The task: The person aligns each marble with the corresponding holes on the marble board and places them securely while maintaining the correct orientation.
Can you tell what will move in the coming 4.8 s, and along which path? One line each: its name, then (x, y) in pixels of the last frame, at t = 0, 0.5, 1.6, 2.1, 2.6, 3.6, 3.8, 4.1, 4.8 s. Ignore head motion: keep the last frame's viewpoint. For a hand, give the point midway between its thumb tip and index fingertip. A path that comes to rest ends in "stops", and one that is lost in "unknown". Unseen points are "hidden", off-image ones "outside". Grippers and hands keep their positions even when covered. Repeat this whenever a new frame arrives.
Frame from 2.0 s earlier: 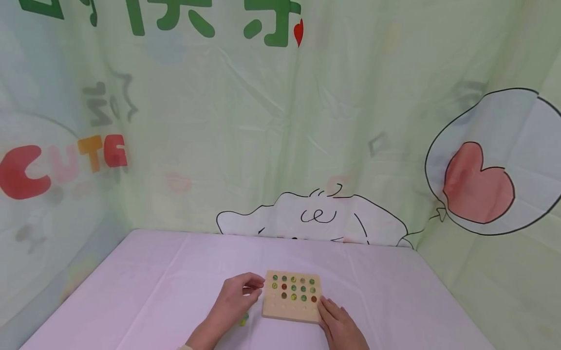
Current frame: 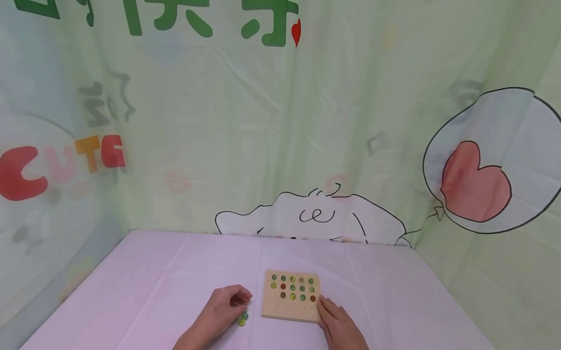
left hand: (262, 303) (263, 301) (278, 291) (285, 289) (288, 289) (290, 289) (289, 287) (287, 286) (272, 282)

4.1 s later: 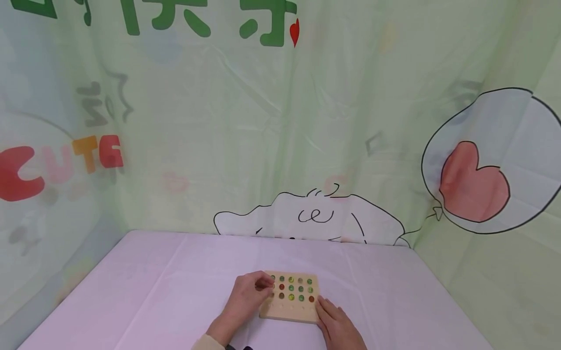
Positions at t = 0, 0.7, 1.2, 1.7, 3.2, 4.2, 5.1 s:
left hand: (286, 286) (271, 283) (253, 286) (245, 295) (248, 303) (253, 296) (277, 291)

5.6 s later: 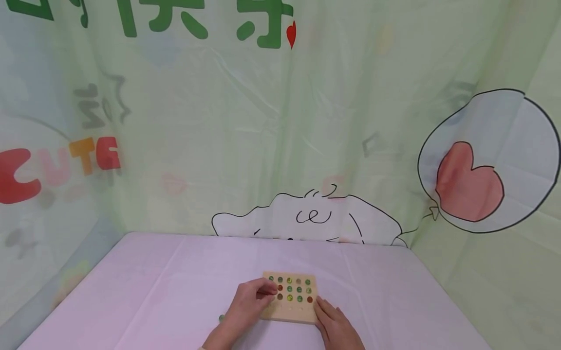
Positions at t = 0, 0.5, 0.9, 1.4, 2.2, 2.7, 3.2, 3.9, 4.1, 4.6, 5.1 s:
left hand: (290, 293) (301, 294) (311, 297) (322, 299) (328, 301) (328, 305) (325, 300) (318, 298) (315, 296) (300, 293) (287, 291)

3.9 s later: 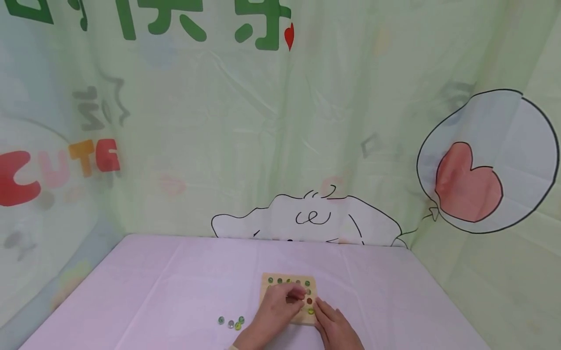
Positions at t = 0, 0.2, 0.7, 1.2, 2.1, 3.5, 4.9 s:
left hand: (318, 299) (314, 297) (299, 294) (286, 292) (264, 295) (263, 314) (270, 305)

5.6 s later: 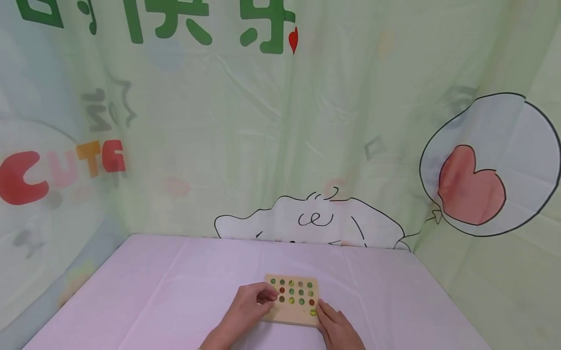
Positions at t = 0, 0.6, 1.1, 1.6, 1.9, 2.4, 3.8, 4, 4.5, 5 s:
left hand: (288, 300) (303, 299) (313, 300) (319, 302) (320, 304) (322, 306) (315, 301) (311, 300) (298, 297) (283, 295)

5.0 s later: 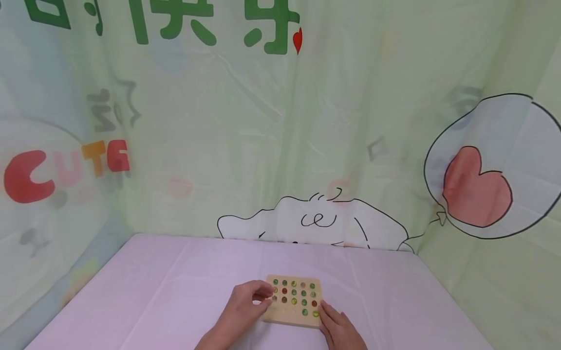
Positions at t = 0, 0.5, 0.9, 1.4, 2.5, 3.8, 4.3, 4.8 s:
left hand: (286, 296) (271, 298) (266, 304) (266, 322) (268, 319) (296, 306) (306, 303) (315, 305)

